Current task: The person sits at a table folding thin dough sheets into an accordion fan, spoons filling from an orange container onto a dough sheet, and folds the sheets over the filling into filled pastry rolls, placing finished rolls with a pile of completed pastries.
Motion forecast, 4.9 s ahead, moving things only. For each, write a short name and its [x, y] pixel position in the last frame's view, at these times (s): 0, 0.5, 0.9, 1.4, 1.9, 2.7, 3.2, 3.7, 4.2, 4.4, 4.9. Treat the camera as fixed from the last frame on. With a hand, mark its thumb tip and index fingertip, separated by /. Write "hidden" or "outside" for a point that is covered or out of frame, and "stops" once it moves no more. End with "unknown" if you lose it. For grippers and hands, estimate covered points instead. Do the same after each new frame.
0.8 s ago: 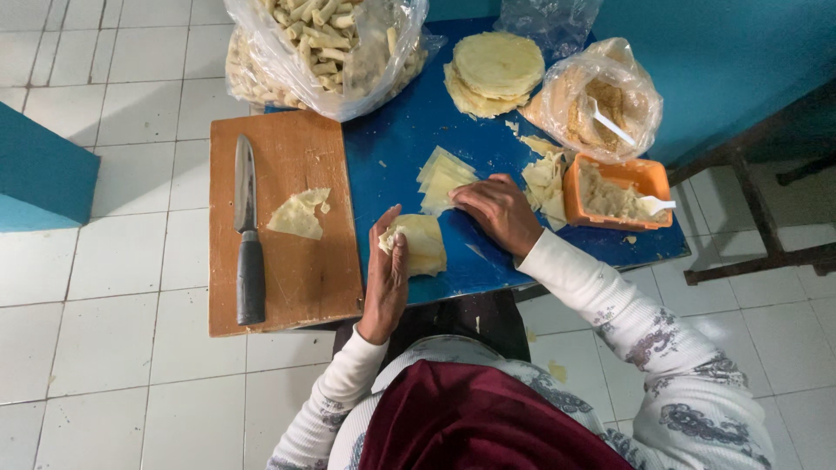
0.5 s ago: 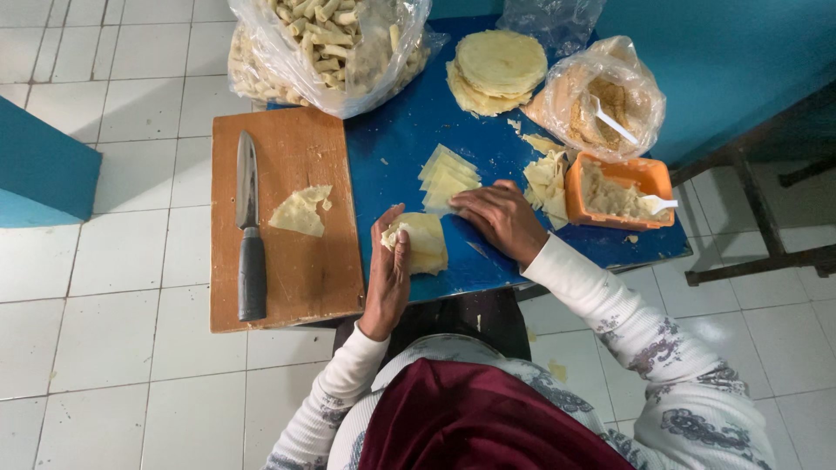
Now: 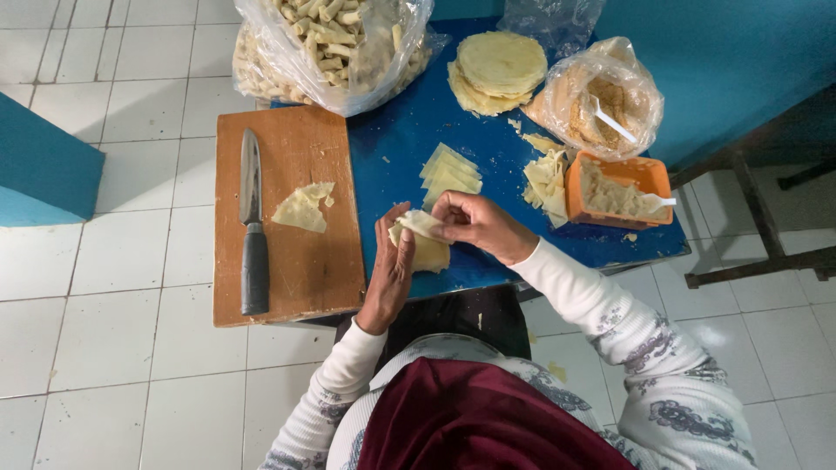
thin square dough sheet: [422, 225] [454, 190] [446, 194] [449, 200] [449, 200] [449, 200] [449, 200] hidden hidden hidden hidden
thin square dough sheet: hidden hidden hidden hidden [413, 232] [421, 233] [484, 171] [451, 203] [457, 207] [457, 207] hidden
thin square dough sheet: hidden hidden hidden hidden hidden hidden hidden hidden hidden [423, 236] [445, 215]
torn dough scrap: hidden [538, 262] [537, 276] [514, 292] [483, 312] stops
left hand: [408, 231]/[408, 205] [421, 238]/[405, 204] [420, 250]/[395, 210] [370, 236]/[397, 205] [408, 235]/[406, 198] [427, 249]/[405, 197] [413, 244]/[392, 203] [401, 244]/[390, 205] [377, 232]/[399, 198] [391, 234]/[385, 196] [409, 242]/[386, 206]
right hand: [433, 231]/[435, 223] [458, 188]/[465, 185] [456, 205]/[456, 200] [444, 234]/[444, 214] [433, 241]/[430, 238] [433, 240]/[431, 236] [485, 172]/[486, 172] [456, 227]/[447, 215] [422, 261]/[422, 242] [431, 243]/[433, 239] [462, 203]/[462, 208]

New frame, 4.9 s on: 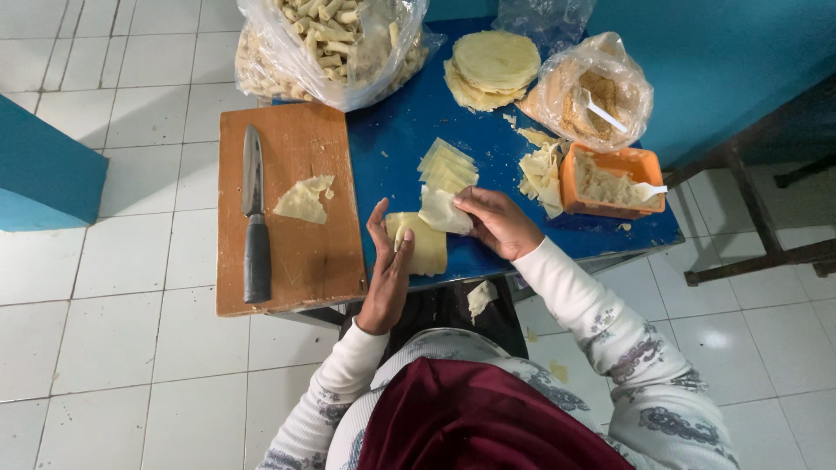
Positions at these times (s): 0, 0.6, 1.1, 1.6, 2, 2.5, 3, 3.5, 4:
stack of square dough sheets: [418, 244] [401, 239] [412, 227] [422, 233] [412, 237] [389, 227] [420, 215] [422, 218] [375, 207]
thin square dough sheet: hidden hidden hidden [429, 219] [472, 189] [458, 219] hidden hidden hidden
thin square dough sheet: hidden hidden hidden hidden hidden hidden [428, 212] [442, 204] [447, 195]
left hand: [408, 235]/[386, 201] [373, 230]/[371, 201] [363, 218]/[382, 190] [409, 224]/[397, 186] [412, 236]/[380, 194] [379, 225]/[358, 193] [374, 212]/[397, 183] [410, 214]/[405, 183] [370, 206]/[347, 176]
right hand: [460, 198]/[460, 204] [465, 222]/[462, 216] [453, 233]/[453, 219] [439, 213]/[435, 213] [477, 181]/[474, 183] [471, 234]/[463, 223] [434, 249]/[438, 220] [462, 196]/[446, 198] [471, 186]/[454, 179]

